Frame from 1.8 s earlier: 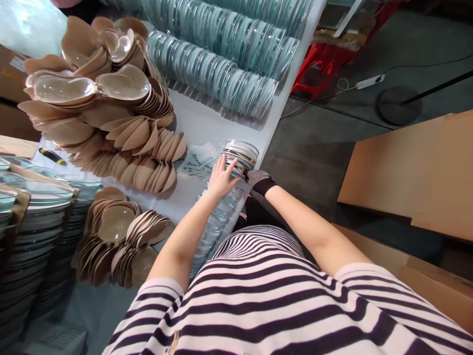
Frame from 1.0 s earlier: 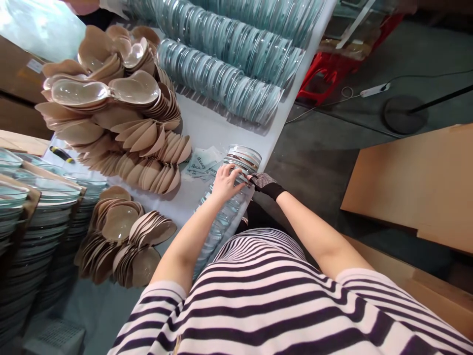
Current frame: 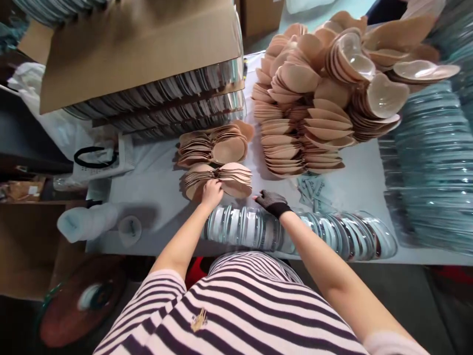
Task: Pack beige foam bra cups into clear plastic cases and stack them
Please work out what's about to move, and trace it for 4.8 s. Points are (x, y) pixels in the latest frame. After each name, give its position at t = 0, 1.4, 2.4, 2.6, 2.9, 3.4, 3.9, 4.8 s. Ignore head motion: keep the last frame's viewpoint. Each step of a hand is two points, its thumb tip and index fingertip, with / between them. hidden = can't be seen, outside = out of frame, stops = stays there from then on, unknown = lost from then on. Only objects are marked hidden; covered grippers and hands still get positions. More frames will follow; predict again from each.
beige foam bra cup pair: (218, 188) hidden (313, 236) (307, 239) (304, 252) (301, 229) (315, 224) (323, 257)
clear printed film sheet: hidden hidden hidden hidden hidden (316, 193) (327, 190) (329, 241)

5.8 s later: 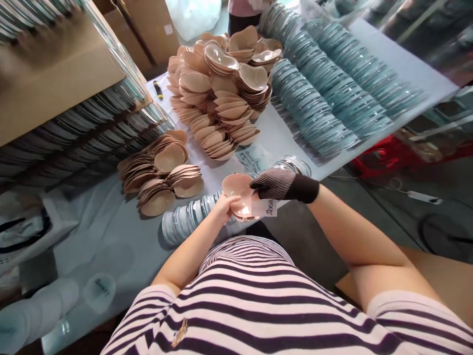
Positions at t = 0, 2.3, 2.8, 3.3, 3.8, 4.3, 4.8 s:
beige foam bra cup pair: (241, 196) (282, 205) (291, 205) (299, 204) (283, 208) (277, 203) (269, 196)
clear printed film sheet: (265, 206) (275, 210) (285, 206) (294, 202) hidden hidden hidden
left hand: (243, 195)/(242, 189) (270, 205)/(272, 203) (270, 194)/(274, 194) (268, 200)/(271, 193) (269, 193)/(267, 193) (266, 195)/(267, 190) (262, 195)/(271, 177)
right hand: (253, 196)/(254, 196) (278, 207)/(277, 203) unknown

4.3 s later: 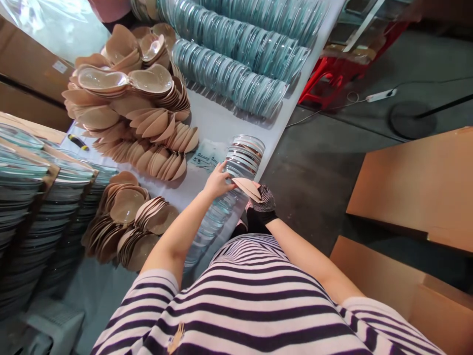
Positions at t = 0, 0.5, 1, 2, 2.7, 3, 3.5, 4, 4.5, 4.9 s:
beige foam bra cup pair: (248, 188) (238, 186) (235, 182) (232, 177) hidden hidden hidden hidden hidden hidden
beige foam bra cup pair: hidden hidden hidden hidden (147, 243) (150, 238) (104, 261) (198, 251) (186, 264) (194, 255)
left hand: (234, 187)/(232, 182) (231, 189)/(229, 167) (238, 189)/(231, 166) (230, 175)/(230, 173) (170, 224)/(173, 220) (160, 235)/(158, 230) (141, 247)/(147, 253) (205, 239)/(209, 241) (198, 248)/(206, 247) (203, 236)/(207, 237)
right hand: (251, 193)/(251, 182) (245, 192)/(246, 184) (242, 190)/(241, 189) (231, 186)/(232, 178) (189, 199)/(191, 192) (170, 212)/(177, 212) (152, 245)/(134, 222) (209, 232)/(210, 228) (204, 239)/(209, 234) (209, 231)/(210, 227)

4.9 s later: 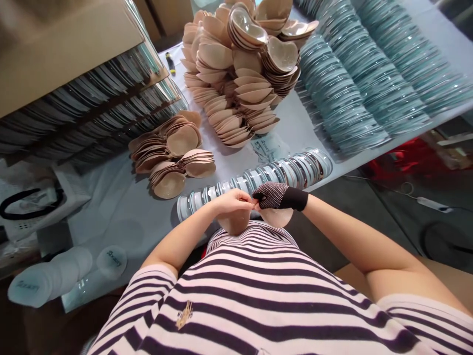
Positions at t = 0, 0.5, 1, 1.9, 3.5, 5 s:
beige foam bra cup pair: (253, 218) (238, 222) (240, 216) (246, 175) (268, 177) (285, 193)
clear printed film sheet: hidden hidden hidden (264, 149) hidden (275, 206)
left hand: (256, 208)/(253, 211) (257, 205)/(253, 208) (245, 190)/(250, 196) (247, 181)/(244, 178) (264, 177)/(253, 165) (269, 194)/(270, 188)
right hand: (255, 208)/(254, 206) (258, 199)/(262, 202) (237, 187)/(234, 191) (270, 144)/(267, 142) unknown

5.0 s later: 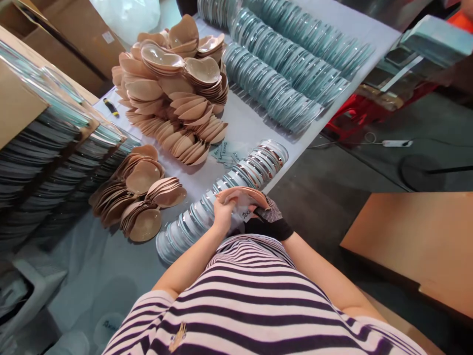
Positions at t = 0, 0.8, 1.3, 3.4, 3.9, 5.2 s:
beige foam bra cup pair: (242, 195) (265, 193) (265, 197) (245, 194) (246, 190) (246, 183)
clear printed film sheet: (245, 208) (263, 203) (260, 207) hidden hidden hidden
left hand: (235, 199)/(234, 193) (242, 190)/(247, 183) (243, 192)/(244, 186) (238, 196)/(239, 194) (238, 196)/(239, 194) (244, 187)/(244, 185)
right hand: (249, 205)/(247, 193) (273, 200)/(276, 190) (269, 206)/(273, 195) (249, 196)/(252, 190) (250, 194)/(251, 192) (247, 182)/(248, 184)

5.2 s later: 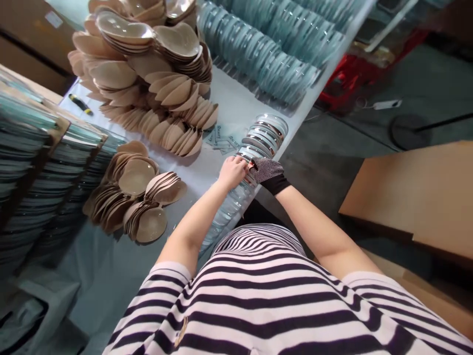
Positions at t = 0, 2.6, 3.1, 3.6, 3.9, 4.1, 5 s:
beige foam bra cup pair: hidden (225, 224) (214, 217) (213, 212) (218, 203) (219, 199) (204, 179)
right hand: (248, 164)/(250, 166) (223, 208)/(215, 211) (210, 198)/(197, 179) (214, 192)/(201, 189) (214, 186)/(201, 184) (211, 166)/(203, 162) (202, 160)/(209, 161)

